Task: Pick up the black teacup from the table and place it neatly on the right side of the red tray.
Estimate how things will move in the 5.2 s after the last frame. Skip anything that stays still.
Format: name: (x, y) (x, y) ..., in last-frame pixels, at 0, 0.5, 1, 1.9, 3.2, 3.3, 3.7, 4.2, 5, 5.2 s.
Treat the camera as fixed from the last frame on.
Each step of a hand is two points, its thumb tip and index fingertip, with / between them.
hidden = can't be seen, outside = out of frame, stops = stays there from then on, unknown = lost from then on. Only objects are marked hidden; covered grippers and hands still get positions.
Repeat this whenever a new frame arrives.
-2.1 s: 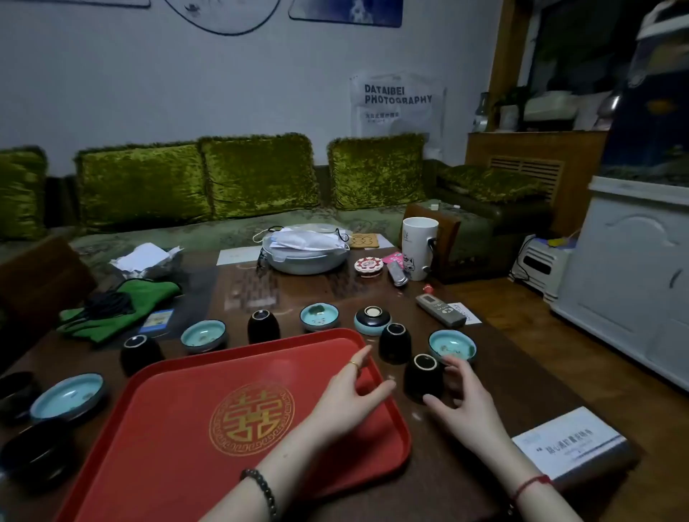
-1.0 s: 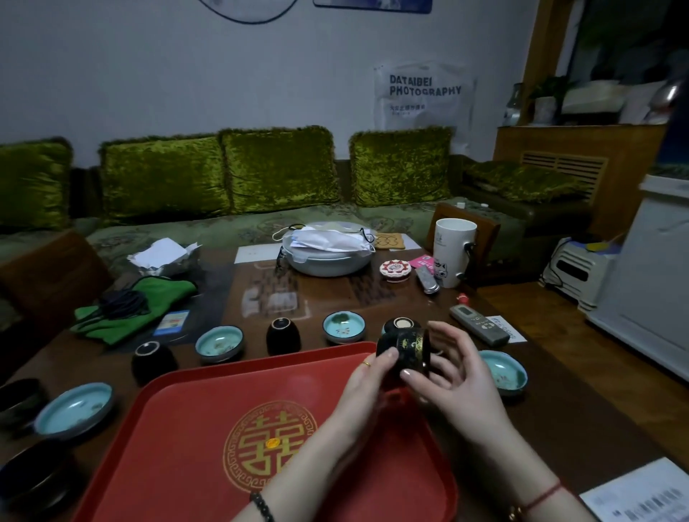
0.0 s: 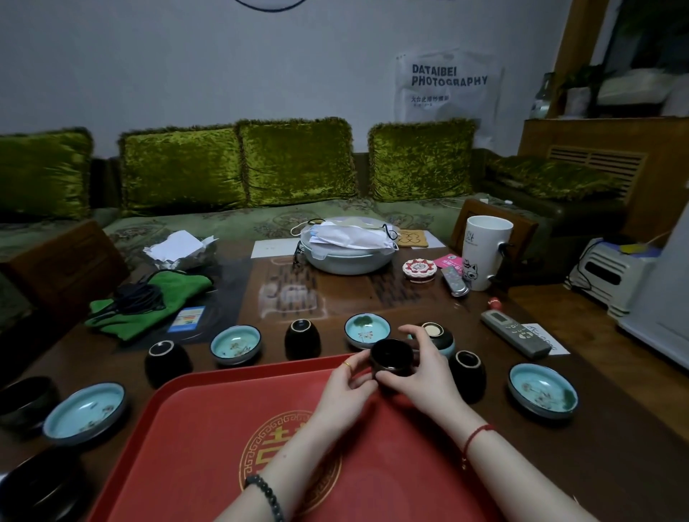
black teacup: (467, 375) (467, 375) (467, 375) (464, 354) (348, 361) (346, 363) (340, 363) stops
left hand: (371, 388)/(373, 352) (402, 357)/(384, 317) (449, 377)/(437, 330) (487, 372)/(454, 325) (345, 393)/(333, 342) (350, 394)/(337, 346) (349, 387)/(330, 347) (346, 386)/(329, 346) (310, 349)/(300, 318) (312, 346)/(303, 319)
right hand: (376, 376)/(393, 330) (430, 352)/(446, 308) (468, 385)/(476, 330) (468, 381)/(464, 328) (338, 382)/(344, 319) (336, 384)/(343, 320) (342, 383)/(345, 322) (373, 388)/(370, 328) (306, 336)/(307, 306) (305, 341)/(305, 313)

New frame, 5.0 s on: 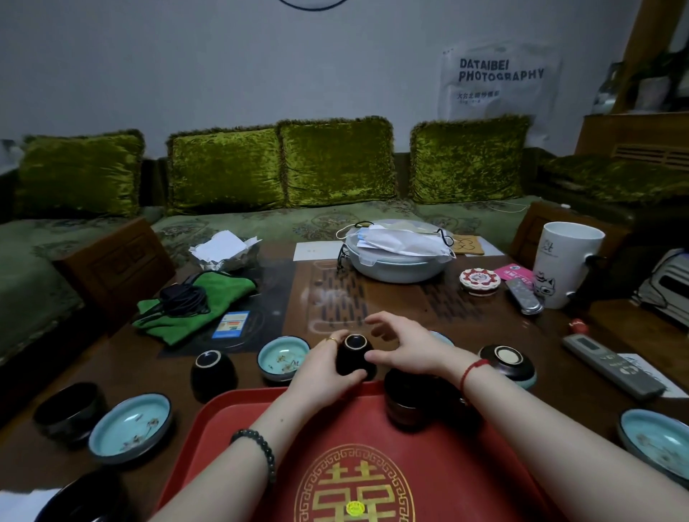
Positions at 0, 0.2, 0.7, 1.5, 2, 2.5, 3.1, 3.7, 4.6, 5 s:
black teacup: (355, 356) (355, 354) (365, 325) (499, 450) (492, 453) (494, 452) (497, 460) stops
black teacup: (84, 500) (84, 500) (84, 500) (84, 500) (84, 500) (84, 500) (84, 500) (84, 500) (107, 482) (258, 433)
left hand: (367, 369)/(354, 332) (369, 366)/(358, 334) (374, 332)/(352, 311) (508, 487)/(489, 429) (489, 487)/(478, 431) (492, 488)/(478, 435) (450, 497)/(423, 421) (111, 503)/(80, 424) outside/(89, 451) (261, 489)/(239, 414)
right hand: (363, 355)/(362, 320) (361, 359)/(359, 327) (382, 348)/(384, 305) outside/(503, 412) (500, 504)/(506, 418) (504, 513)/(506, 421) (518, 513)/(523, 407) outside/(164, 442) outside/(94, 444) (248, 490)/(260, 388)

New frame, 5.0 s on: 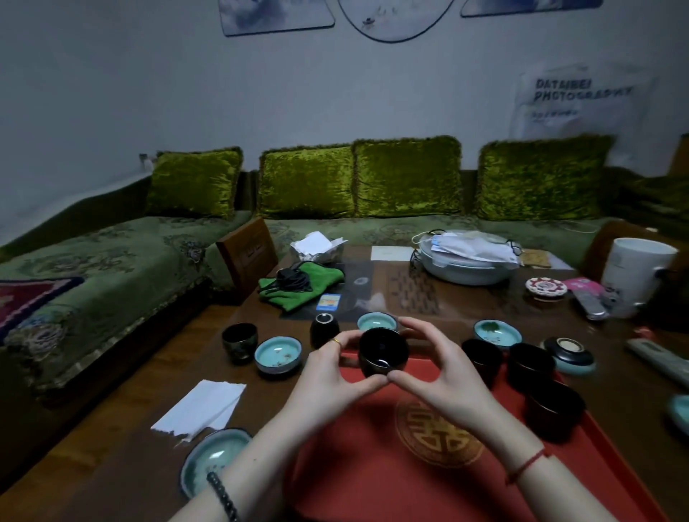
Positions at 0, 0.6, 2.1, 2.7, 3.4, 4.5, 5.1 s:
black teacup: (383, 352) (494, 388) (495, 396) (495, 389) stops
black teacup: (324, 329) (324, 329) (324, 329) (324, 329) (324, 328) (371, 317) (505, 386)
left hand: (388, 382)/(375, 336) (503, 416)/(483, 371) (470, 399)/(443, 345) (346, 337)/(326, 302) (326, 326)/(317, 313) (368, 320)/(366, 318) (488, 404)/(484, 385)
right hand: (385, 376)/(391, 319) (504, 408)/(505, 346) (486, 391)/(487, 331) (359, 347)/(365, 302) (322, 336)/(326, 308) (364, 341)/(384, 289) (492, 428)/(517, 354)

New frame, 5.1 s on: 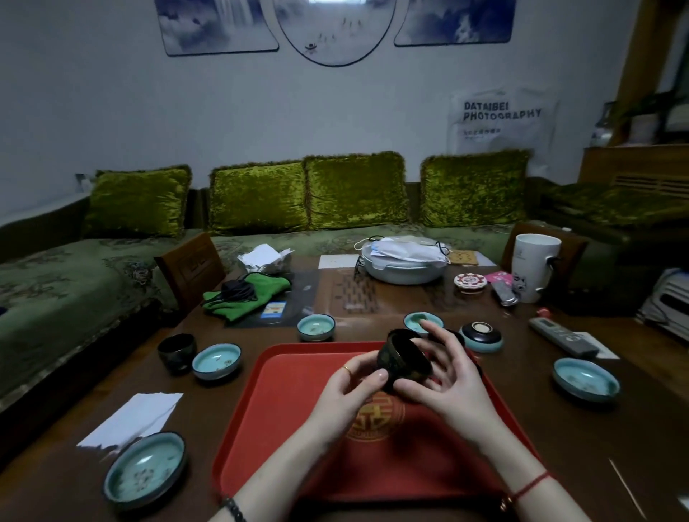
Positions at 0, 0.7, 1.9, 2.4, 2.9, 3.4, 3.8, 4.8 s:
black teacup: (404, 358) (481, 414) (481, 428) stops
black teacup: (178, 352) (178, 352) (178, 352) (178, 352) (178, 352) (177, 349) (174, 336) (357, 360)
left hand: (392, 376)/(391, 361) (470, 430)/(467, 393) (440, 429)/(428, 383) (237, 377)/(234, 338) (169, 354)/(151, 324) (178, 357)/(169, 335) (175, 347)/(165, 322) (359, 384)/(348, 343)
right hand: (395, 396)/(413, 330) (469, 449)/(485, 378) (474, 462)/(497, 384) (301, 381)/(318, 308) (175, 359)/(184, 309) (171, 364)/(184, 326) (166, 352)/(180, 313) (354, 393)/(355, 334)

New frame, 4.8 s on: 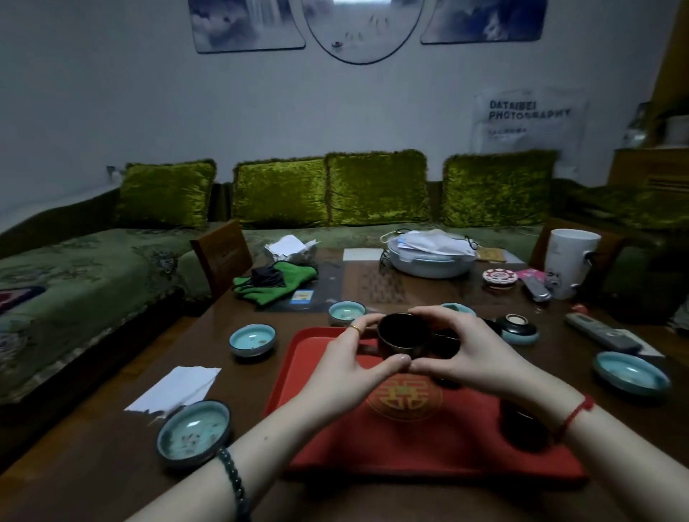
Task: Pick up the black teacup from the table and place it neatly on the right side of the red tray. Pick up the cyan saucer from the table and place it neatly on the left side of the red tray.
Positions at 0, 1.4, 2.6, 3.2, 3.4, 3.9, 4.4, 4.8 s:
black teacup: (403, 337) (470, 397) (477, 398) stops
cyan saucer: (194, 433) (194, 433) (194, 433) (198, 431) (198, 430) (232, 382) (299, 338) (319, 334)
left hand: (406, 360)/(395, 320) (472, 418)/(459, 376) (210, 434)/(204, 360) (175, 474)/(179, 399) (176, 477)/(182, 398) (227, 415)/(214, 359) (295, 359)/(283, 321) (316, 347)/(302, 316)
right hand: (402, 368)/(400, 311) (471, 419)/(465, 359) (244, 430)/(251, 348) (189, 465)/(201, 384) (186, 465)/(201, 384) (223, 418)/(232, 349) (295, 364)/(304, 311) (315, 356)/(325, 311)

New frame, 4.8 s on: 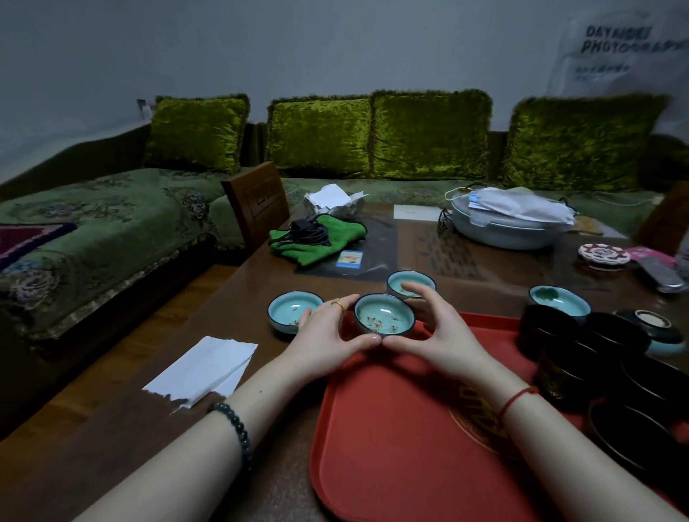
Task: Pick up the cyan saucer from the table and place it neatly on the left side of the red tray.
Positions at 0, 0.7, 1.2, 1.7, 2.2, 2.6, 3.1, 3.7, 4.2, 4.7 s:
cyan saucer: (294, 311) (294, 311) (294, 311) (294, 311) (294, 309) (294, 303) (366, 283) (442, 320) (446, 330) (452, 334)
left hand: (381, 333)/(360, 289) (380, 338)/(357, 294) (337, 330)/(311, 276) (292, 335)/(262, 280) (295, 328)/(271, 287) (296, 323)/(274, 278) (362, 313)/(338, 255) (437, 341)/(415, 295) (438, 343)/(417, 303) (446, 350)/(428, 300)
right hand: (380, 345)/(394, 287) (379, 347)/(392, 290) (365, 338)/(379, 275) (310, 338)/(322, 272) (287, 331)/(297, 273) (288, 328)/(295, 262) (358, 321)/(373, 240) (432, 353)/(452, 282) (434, 359)/(456, 294) (436, 359)/(462, 300)

